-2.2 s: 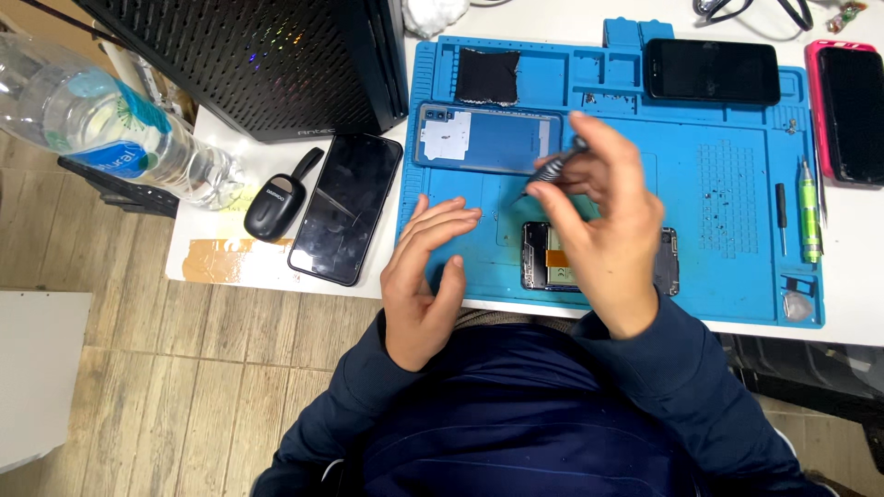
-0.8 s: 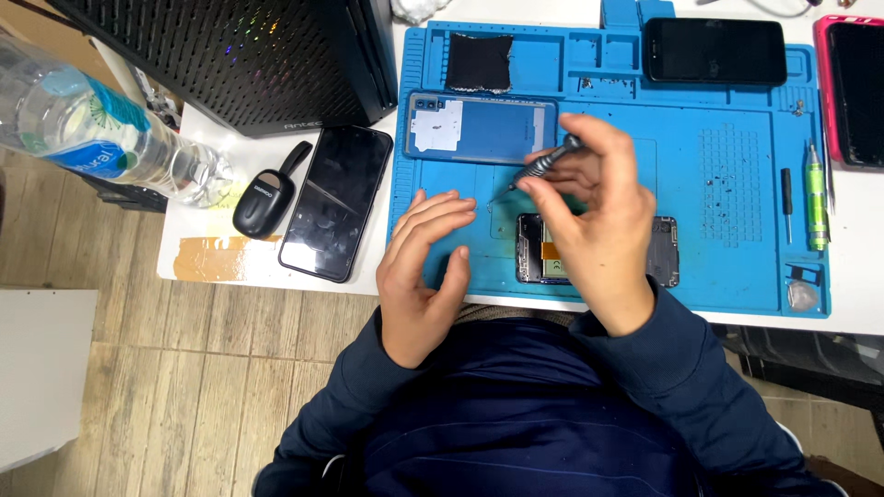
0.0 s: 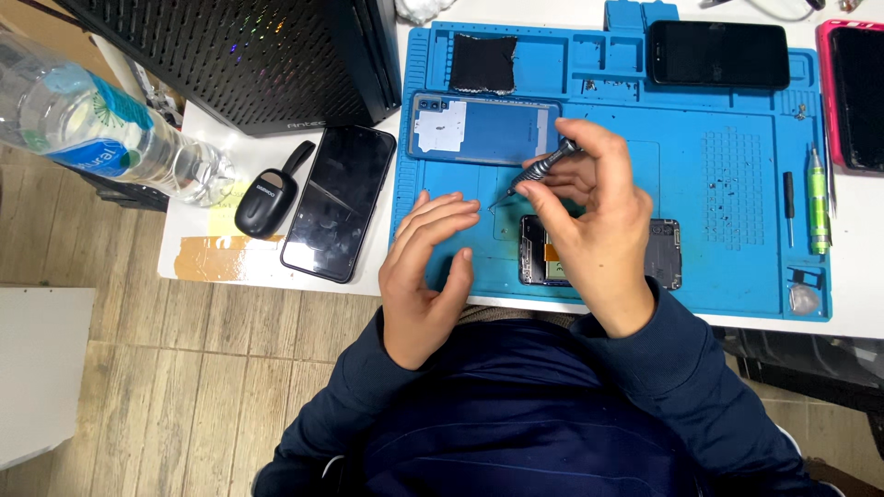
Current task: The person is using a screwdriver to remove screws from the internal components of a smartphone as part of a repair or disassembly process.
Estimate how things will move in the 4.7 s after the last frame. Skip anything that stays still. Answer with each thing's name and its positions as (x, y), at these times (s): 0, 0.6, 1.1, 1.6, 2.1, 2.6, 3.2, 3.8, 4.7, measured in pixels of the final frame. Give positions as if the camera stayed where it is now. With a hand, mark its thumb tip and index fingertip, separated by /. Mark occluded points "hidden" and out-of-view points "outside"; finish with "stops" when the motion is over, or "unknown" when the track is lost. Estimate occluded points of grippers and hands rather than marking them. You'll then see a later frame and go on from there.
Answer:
dark gray precision screwdriver: (535, 170) (525, 172) (527, 172) (599, 196) (613, 202) (659, 217) stops
left hand: (463, 245)/(477, 221) (463, 246)/(476, 223) (463, 246)/(476, 223) (475, 249)/(494, 233) (493, 245)/(508, 230) (531, 225)/(531, 238) (507, 244)/(511, 251) (523, 240)/(526, 243) (527, 238)/(537, 234)
right hand: (519, 183)/(560, 128) (509, 187)/(547, 132) (511, 187)/(553, 132) (580, 207)/(642, 156) (593, 211)/(658, 165) (643, 220)/(722, 185) (645, 226)/(722, 190) stops

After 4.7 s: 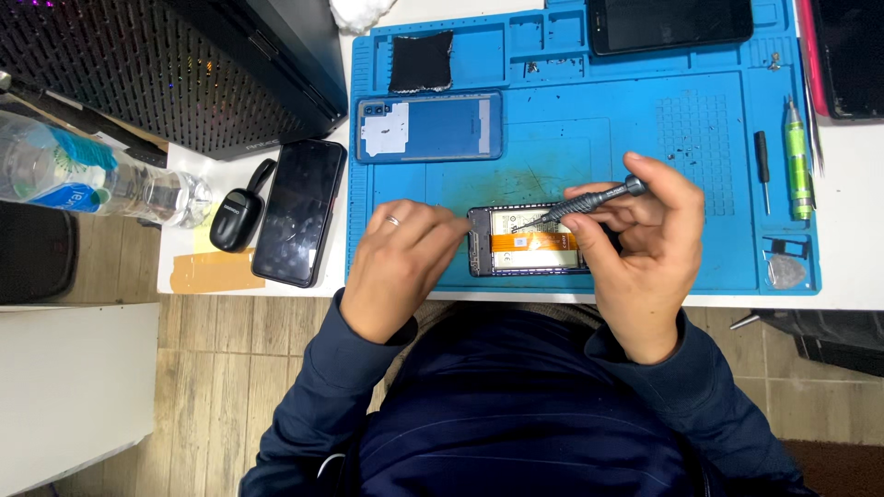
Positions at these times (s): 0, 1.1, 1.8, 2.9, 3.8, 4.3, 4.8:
dark gray precision screwdriver: (581, 204) (583, 204) (584, 204) (581, 204) (580, 204) (523, 204) (493, 200)
left hand: (458, 231)/(467, 227) (463, 226)/(465, 230) (455, 224)/(469, 232) (453, 232)/(469, 233) (452, 231)/(469, 233) (460, 243)/(452, 237) (466, 267)/(463, 252)
right hand: (569, 213)/(630, 165) (569, 213)/(633, 166) (570, 213)/(631, 167) (567, 213)/(630, 166) (567, 213)/(627, 166) (511, 219)/(552, 159) (488, 208)/(517, 153)

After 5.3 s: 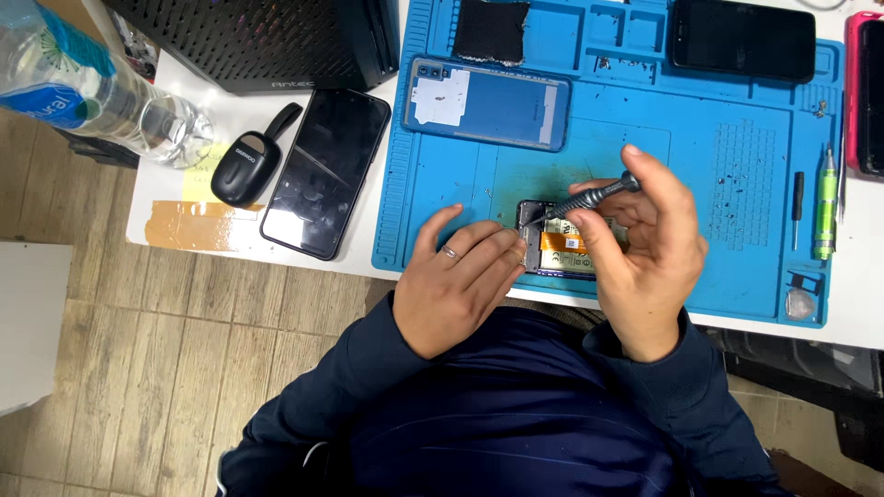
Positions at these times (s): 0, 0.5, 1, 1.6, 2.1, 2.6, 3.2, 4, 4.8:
dark gray precision screwdriver: (584, 199) (554, 205) (557, 202) (562, 202) (553, 209) (614, 200) (599, 191) (545, 160) (683, 202)
left hand: (522, 260)/(522, 246) (522, 271)/(525, 247) (520, 271)/(523, 247) (518, 272)/(521, 248) (518, 273)/(520, 248) (516, 279)/(520, 257) (519, 280)/(521, 261) (513, 282)/(516, 261) (470, 192)/(469, 208)
right hand: (571, 208)/(627, 154) (556, 215)/(574, 162) (546, 212)/(584, 159) (547, 216)/(581, 169) (550, 219)/(573, 173) (597, 211)/(676, 165) (580, 201)/(657, 144) (529, 175)/(589, 107) (664, 208)/(774, 167)

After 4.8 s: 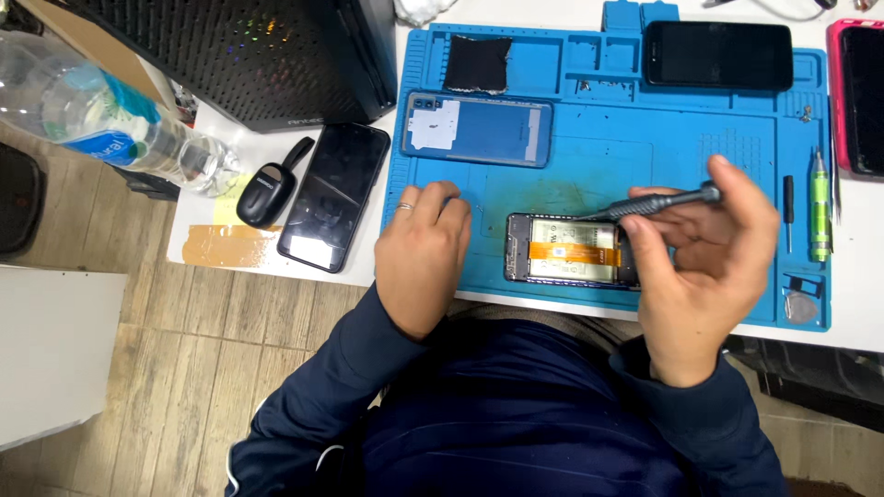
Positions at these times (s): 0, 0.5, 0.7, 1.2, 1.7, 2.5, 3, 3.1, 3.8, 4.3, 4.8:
dark gray precision screwdriver: (642, 206) (673, 217) (670, 220) (674, 223) stops
left hand: (456, 207)/(456, 221) (465, 206)/(466, 212) (471, 205)/(468, 211) (460, 205)/(467, 229) (507, 226)/(503, 225) (532, 235)/(535, 236) (531, 238)/(537, 228) (534, 238)/(537, 230) (532, 235)/(535, 233) (526, 240)/(537, 235) (527, 245)/(543, 237)
right hand: (629, 212)/(716, 169) (661, 222)/(750, 187) (660, 226)/(752, 190) (662, 230)/(753, 193) stops

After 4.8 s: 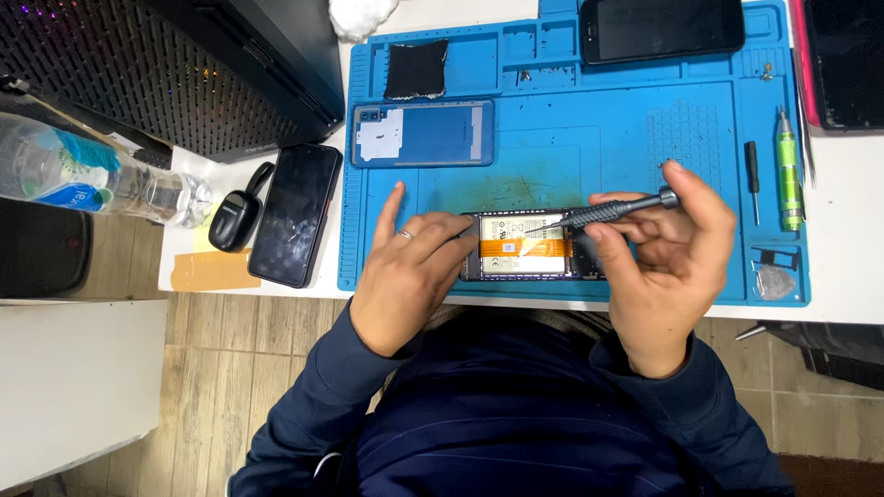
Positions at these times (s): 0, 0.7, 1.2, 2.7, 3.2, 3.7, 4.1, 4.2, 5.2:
dark gray precision screwdriver: (602, 213) (602, 213) (601, 213) (557, 209) (500, 205) (501, 207) (470, 221) (472, 221) (465, 223)
left hand: (466, 246)/(479, 237) (456, 240)/(478, 235) (453, 244)/(476, 234) (451, 254)/(464, 238) (454, 267)/(457, 256) stops
right hand: (595, 221)/(671, 174) (595, 222)/(672, 174) (594, 221)/(671, 174) (551, 219)/(606, 166) (498, 216)/(527, 159) (499, 216)/(527, 160) (485, 229)/(477, 185) (479, 228)/(476, 186) (465, 231)/(468, 197)

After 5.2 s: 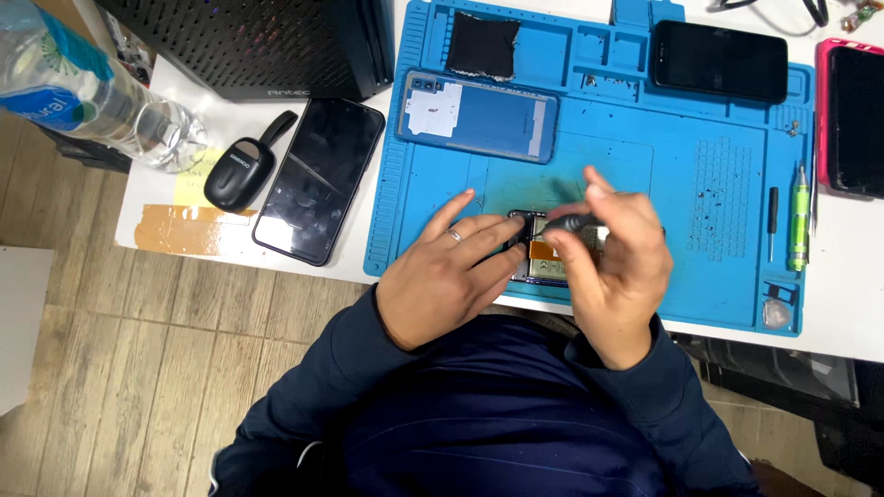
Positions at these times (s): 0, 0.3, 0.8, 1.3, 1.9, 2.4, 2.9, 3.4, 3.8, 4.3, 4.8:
dark gray precision screwdriver: (566, 224) (568, 222) (585, 211) (614, 235) (619, 243) (626, 247) stops
left hand: (512, 265)/(522, 253) (514, 265)/(522, 253) (478, 238)/(498, 219) (450, 208)/(461, 175) (450, 202)/(451, 188) (450, 183)/(450, 190) (519, 255)/(524, 255) (516, 246)/(519, 247) stops
right hand: (554, 231)/(588, 198) (553, 228)/(592, 191) (566, 223)/(627, 172) (601, 242)/(672, 202) (607, 251)/(674, 208) (610, 254)/(681, 212) stops

